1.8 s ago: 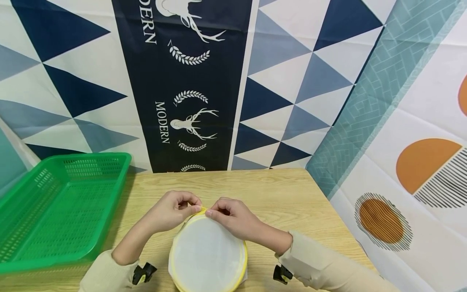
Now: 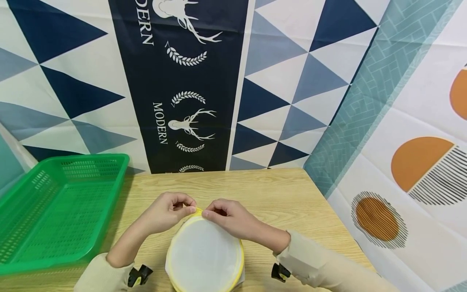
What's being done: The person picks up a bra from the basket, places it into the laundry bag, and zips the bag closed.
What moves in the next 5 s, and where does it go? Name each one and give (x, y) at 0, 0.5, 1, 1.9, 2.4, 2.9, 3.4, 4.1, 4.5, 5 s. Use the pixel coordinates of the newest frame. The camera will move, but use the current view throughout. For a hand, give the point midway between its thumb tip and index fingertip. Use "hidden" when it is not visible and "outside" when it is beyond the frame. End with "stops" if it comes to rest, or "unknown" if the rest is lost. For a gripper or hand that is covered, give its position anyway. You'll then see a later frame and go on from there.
white mesh laundry bag with yellow rim: (205, 255) (202, 254) (205, 253) (205, 243) (207, 242) (206, 243) (206, 241) (208, 242) stops
left hand: (203, 210) (203, 209) (204, 207) (206, 198) (206, 198) (210, 198) (209, 196) (208, 195) stops
right hand: (211, 216) (212, 214) (215, 214) (220, 204) (222, 204) (224, 205) (221, 206) (225, 206) (227, 206) (229, 208)

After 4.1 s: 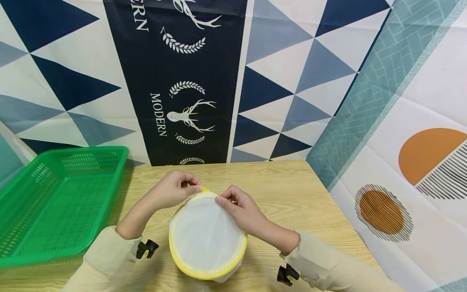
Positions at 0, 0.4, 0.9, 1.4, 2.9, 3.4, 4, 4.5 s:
white mesh laundry bag with yellow rim: (208, 237) (209, 237) (211, 237) (211, 239) (205, 226) (204, 229) (206, 229) (202, 228)
left hand: (207, 190) (207, 190) (204, 191) (204, 194) (184, 204) (181, 205) (178, 199) (181, 208)
right hand: (225, 201) (227, 201) (229, 202) (230, 204) (236, 196) (234, 197) (237, 193) (230, 195)

